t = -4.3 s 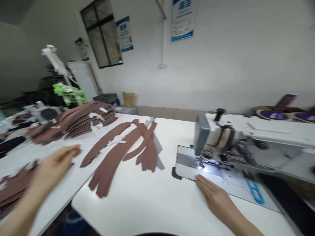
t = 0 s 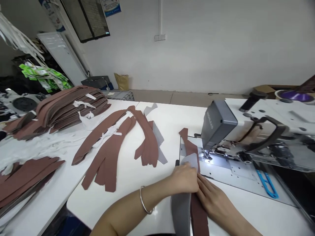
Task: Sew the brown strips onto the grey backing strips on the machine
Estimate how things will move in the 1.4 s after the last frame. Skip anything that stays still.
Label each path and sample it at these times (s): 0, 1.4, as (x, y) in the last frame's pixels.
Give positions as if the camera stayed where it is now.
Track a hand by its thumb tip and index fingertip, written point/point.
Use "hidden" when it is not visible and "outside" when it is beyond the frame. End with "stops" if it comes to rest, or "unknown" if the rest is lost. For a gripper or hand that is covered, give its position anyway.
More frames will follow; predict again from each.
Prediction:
narrow curved brown strip: (197, 187) (206, 187)
wide grey-backed fabric strip: (182, 198) (191, 194)
left hand: (196, 183)/(197, 176) (151, 143)/(144, 134)
right hand: (201, 191)/(191, 182) (207, 186)/(195, 175)

